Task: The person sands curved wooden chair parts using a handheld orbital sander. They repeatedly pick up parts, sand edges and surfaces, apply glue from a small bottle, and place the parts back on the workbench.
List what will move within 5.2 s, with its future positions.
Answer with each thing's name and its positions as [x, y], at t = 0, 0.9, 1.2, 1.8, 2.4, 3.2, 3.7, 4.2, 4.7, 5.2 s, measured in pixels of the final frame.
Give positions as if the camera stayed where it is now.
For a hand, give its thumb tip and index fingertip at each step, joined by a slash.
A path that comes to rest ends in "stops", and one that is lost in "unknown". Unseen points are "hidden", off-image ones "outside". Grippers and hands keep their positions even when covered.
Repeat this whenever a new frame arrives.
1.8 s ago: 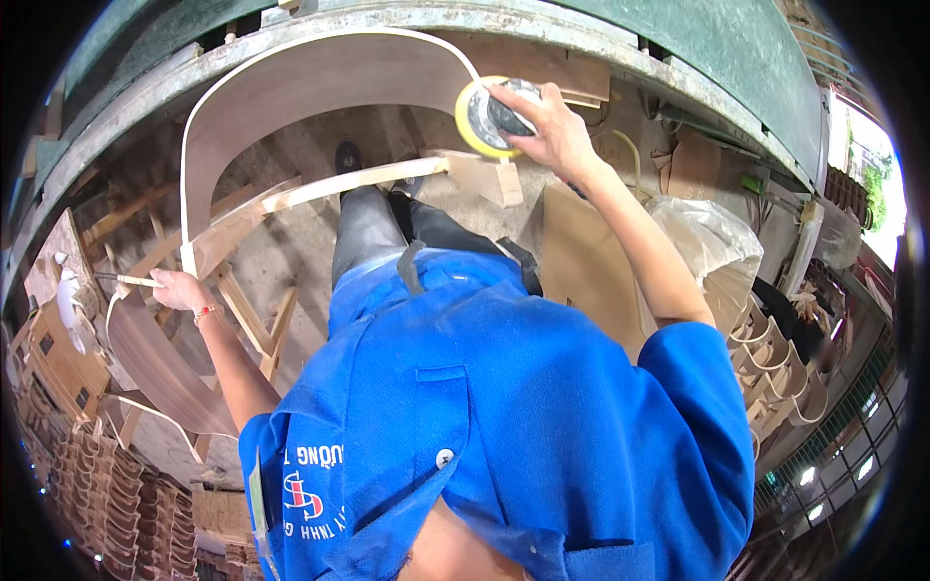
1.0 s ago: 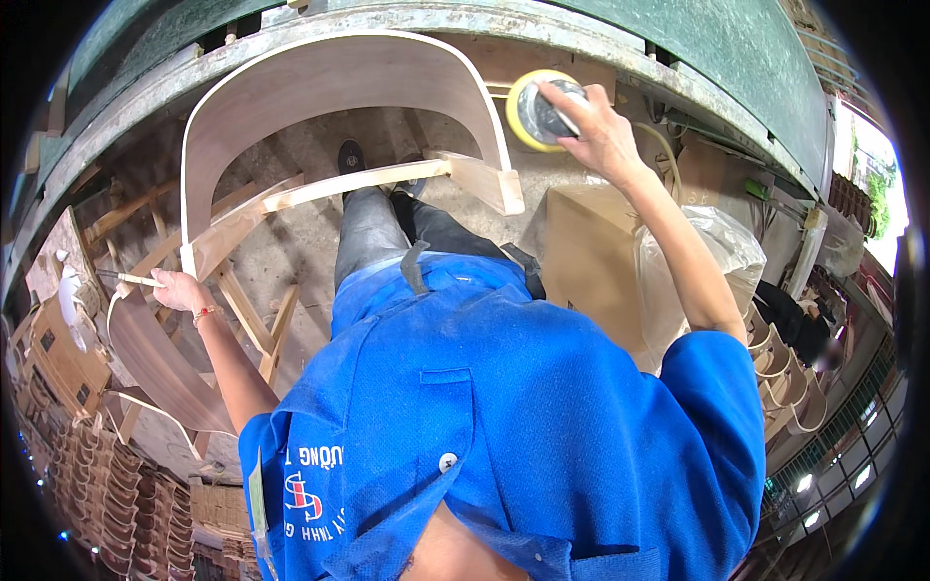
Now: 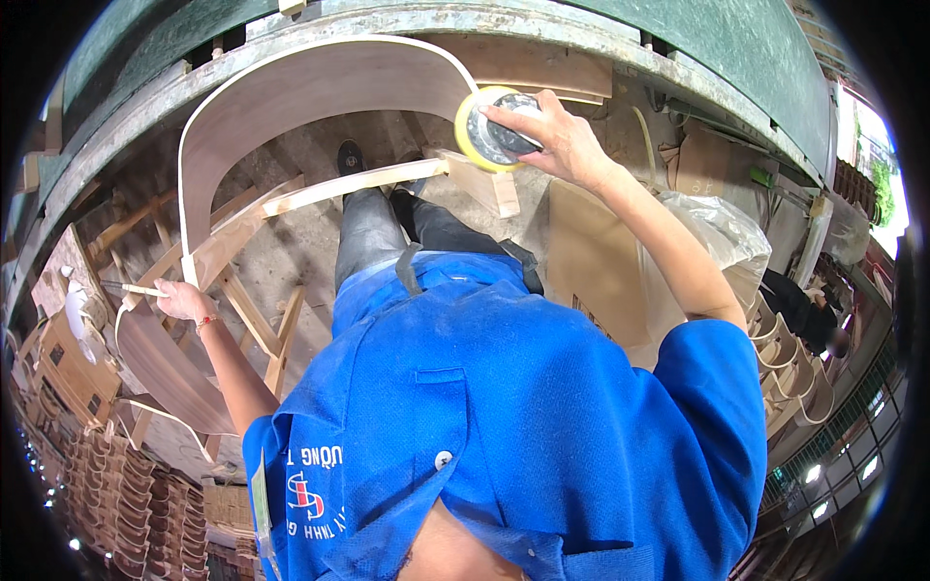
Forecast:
orbital sander with yellow pad: [497, 128] [495, 130] [515, 116] [531, 208] [524, 205] outside outside stops
wooden chair frame with curved backrest: [327, 81] [327, 81] [327, 81] [327, 81] [327, 81] [327, 81] [326, 98] [358, 116] [513, 357] [485, 526]
thin wooden-handled blade tool: [137, 289] [136, 288] [135, 288] [139, 284] [136, 285] [156, 85] [167, 34] stops
left hand: [154, 277]/[171, 283] [153, 277]/[167, 284] [153, 276]/[169, 283] [155, 274]/[172, 281] [155, 273]/[171, 282] [148, 120]/[142, 103] [187, 189]/[192, 178] [207, 217]/[217, 229] [402, 307]/[399, 288] [510, 562]/[557, 546]
right hand: [525, 156]/[487, 113] [530, 162]/[487, 128] [540, 152]/[508, 103] [550, 229]/[524, 177] [546, 234]/[524, 174] outside [496, 184]/[489, 178] [467, 196]/[462, 183] [483, 453]/[482, 440] [409, 534]/[412, 525]

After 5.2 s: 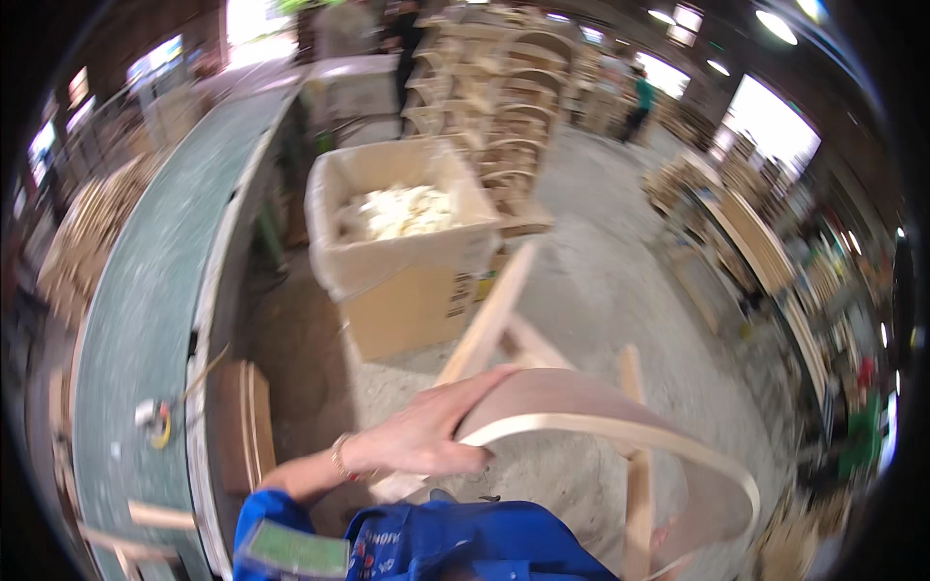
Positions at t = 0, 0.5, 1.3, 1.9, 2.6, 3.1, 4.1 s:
orbital sander with yellow pad: [153, 421] [153, 421] [153, 421] [152, 419] [168, 462] [167, 440] [167, 440]
wooden chair frame with curved backrest: [610, 414] [237, 337] [105, 236] [81, 353] stops
pale wooden slat: [161, 516] [161, 516] [161, 516] [161, 516] [161, 516] [161, 516] [182, 579]
left hand: [487, 464]/[515, 369] [161, 491]/[147, 378] [97, 309]/[82, 331] [197, 525]/[195, 532] [131, 532]/[129, 543] unknown
right hand: [672, 480]/[659, 479] [537, 314]/[520, 316] [169, 140]/[166, 145] [167, 414]/[140, 406] [171, 462]/[146, 448] [124, 452]/[114, 438] [206, 578]/[208, 571]

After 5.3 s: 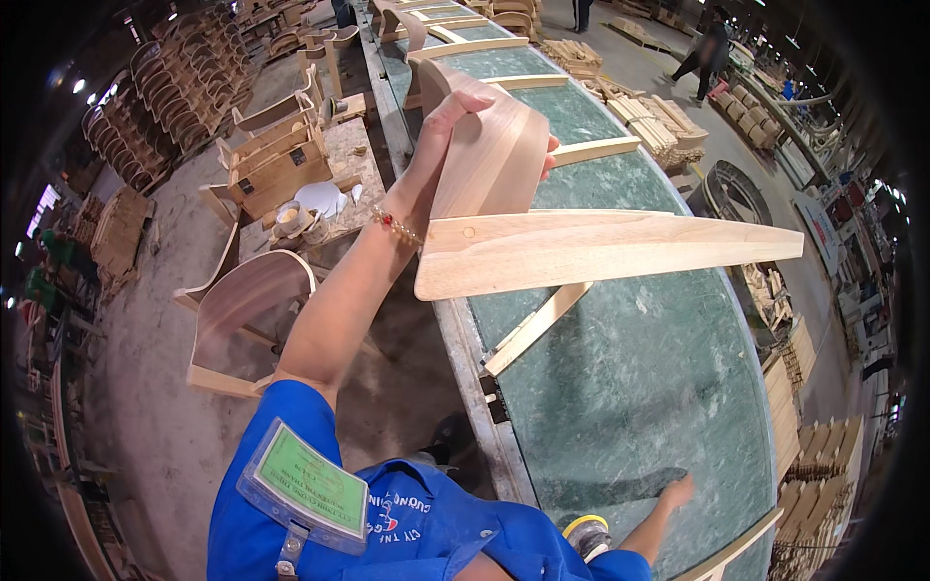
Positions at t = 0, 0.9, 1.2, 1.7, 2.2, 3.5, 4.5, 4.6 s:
wooden chair frame with curved backrest: [487, 153] [493, 147] [459, 124] [464, 83] [492, 88] [502, 123] [511, 150] [519, 151]
small white glue bottle: hidden [650, 388] [724, 283] [709, 112] [711, 99] [671, 124] [708, 166] [710, 199]
left hand: [487, 94]/[545, 129] [507, 98]/[562, 134] [494, 80]/[550, 117] [471, 103]/[502, 109] [298, 205]/[297, 205] [434, 188]/[475, 183] [511, 68]/[460, 42] [512, 73]/[465, 46]
right hand: [680, 478]/[691, 471] [661, 380]/[649, 378] [724, 302]/[712, 283] [699, 121]/[707, 125] [703, 112]/[708, 116] [661, 138]/[671, 135] [697, 171]/[702, 173] [695, 204]/[700, 200]

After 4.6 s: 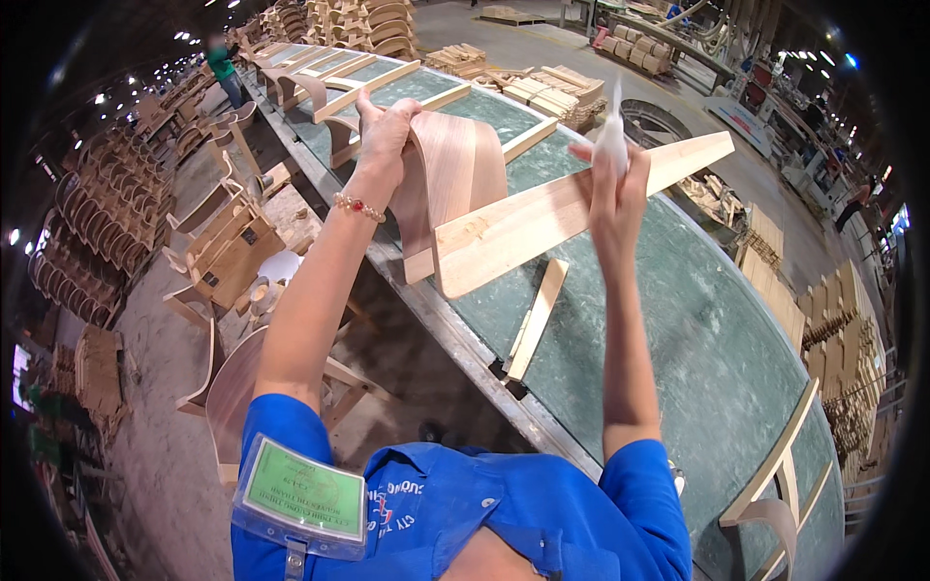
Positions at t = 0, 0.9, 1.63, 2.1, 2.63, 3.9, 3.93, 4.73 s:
orbital sander with yellow pad: hidden [666, 488] [666, 488] [666, 488] [666, 488] [666, 488] [666, 488] [605, 375]
wooden chair frame with curved backrest: [450, 167] [452, 165] [461, 167] [464, 170] [466, 170] [466, 196] [449, 202] [465, 194]
small white glue bottle: [612, 142] [493, 249] [568, 283] [564, 277] [557, 281] [622, 415] stops
left hand: [422, 105]/[372, 94] [412, 101]/[366, 87] [419, 101]/[375, 88] [423, 102]/[377, 87] [422, 103]/[375, 88] [430, 119]/[507, 150] [421, 120]/[497, 149] [411, 125]/[476, 140]
right hand: [602, 151]/[606, 146] [480, 267]/[493, 238] [557, 294]/[574, 274] [555, 287]/[571, 270] [552, 291]/[568, 273] [638, 423]/[662, 413] [645, 434]/[671, 422] [609, 409]/[641, 365]

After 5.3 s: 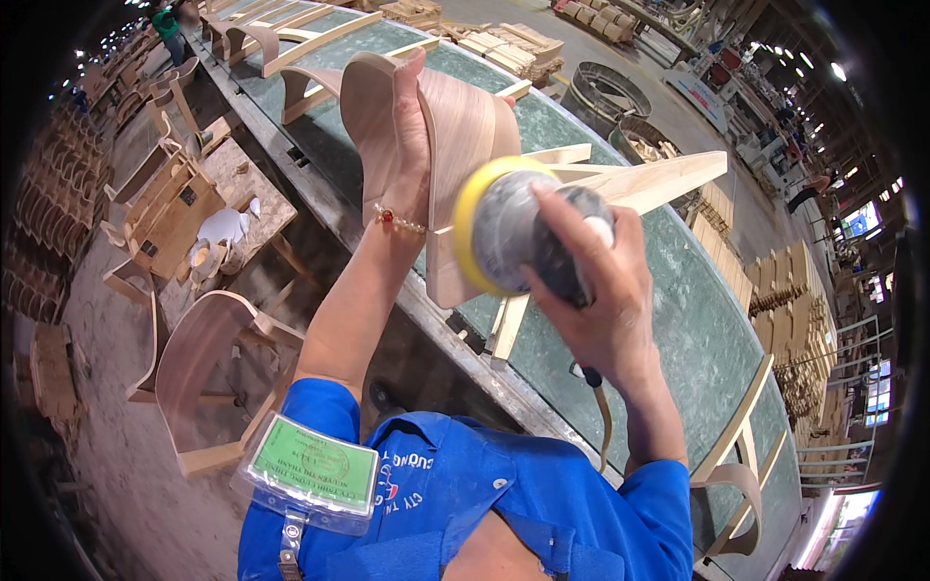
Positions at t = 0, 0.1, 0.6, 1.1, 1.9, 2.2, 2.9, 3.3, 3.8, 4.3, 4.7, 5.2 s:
orbital sander with yellow pad: [526, 229] [520, 255] [523, 320] [509, 258] [529, 333] [594, 266] [627, 247] [599, 249] [650, 391] [646, 409] stops
wooden chair frame with curved backrest: [453, 131] [454, 130] [462, 135] [459, 134] [478, 152] [480, 151] [488, 159] [489, 161] [503, 171] [566, 204] [566, 255] [596, 217]
left hand: [418, 54]/[465, 79] [420, 54]/[468, 80] [424, 58]/[482, 86] [425, 53]/[506, 95] [433, 81]/[497, 107] [438, 76]/[503, 105] [450, 72]/[519, 110] [447, 71]/[524, 114] [442, 74]/[514, 103] [582, 217]/[608, 201] [400, 173]/[436, 165] [414, 37]/[454, 35]
right hand: [548, 280]/[544, 196] [542, 317]/[526, 236] [552, 387]/[514, 313] [545, 312]/[522, 227] [555, 400]/[526, 341] [590, 323]/[597, 245] [617, 288]/[640, 213] [595, 296]/[614, 226] [653, 391]/[685, 372] [627, 380]/[593, 348] [635, 410]/[613, 402] [554, 397]/[542, 375]

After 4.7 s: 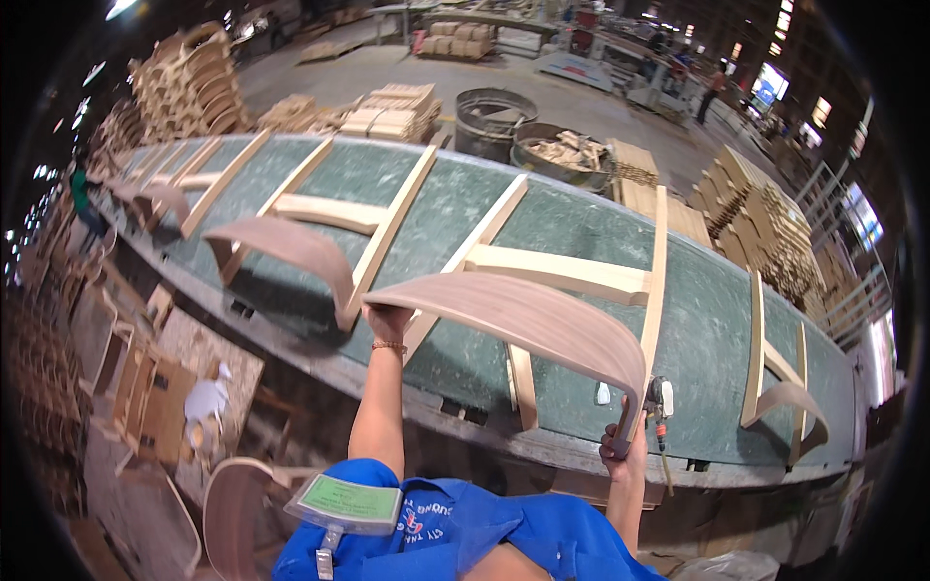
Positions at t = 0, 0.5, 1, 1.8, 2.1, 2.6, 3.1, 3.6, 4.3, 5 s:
orbital sander with yellow pad: [660, 397] [660, 397] [660, 397] [639, 362] [563, 311] [358, 329] [321, 328] [548, 344] [444, 386] [701, 299]
wooden chair frame with curved backrest: [523, 312] [531, 273] [448, 303] [474, 390] [478, 390] [468, 384] [474, 389] [473, 403] [504, 433] [509, 424]
left hand: [349, 299]/[377, 278] [305, 184]/[338, 169] [435, 269]/[434, 207] [526, 448]/[528, 382] [530, 435]/[528, 376] [511, 427]/[504, 355] [521, 433]/[517, 367] [530, 439]/[534, 384] [524, 445]/[526, 424] [559, 458]/[558, 385]
right hand: [647, 411]/[623, 415] [570, 434]/[551, 421] [542, 392]/[557, 372] [654, 370]/[664, 334] [589, 309]/[580, 224] [365, 324]/[287, 266] [337, 339]/[251, 260] [578, 343]/[529, 288] [474, 419]/[411, 408] [703, 293]/[718, 256]

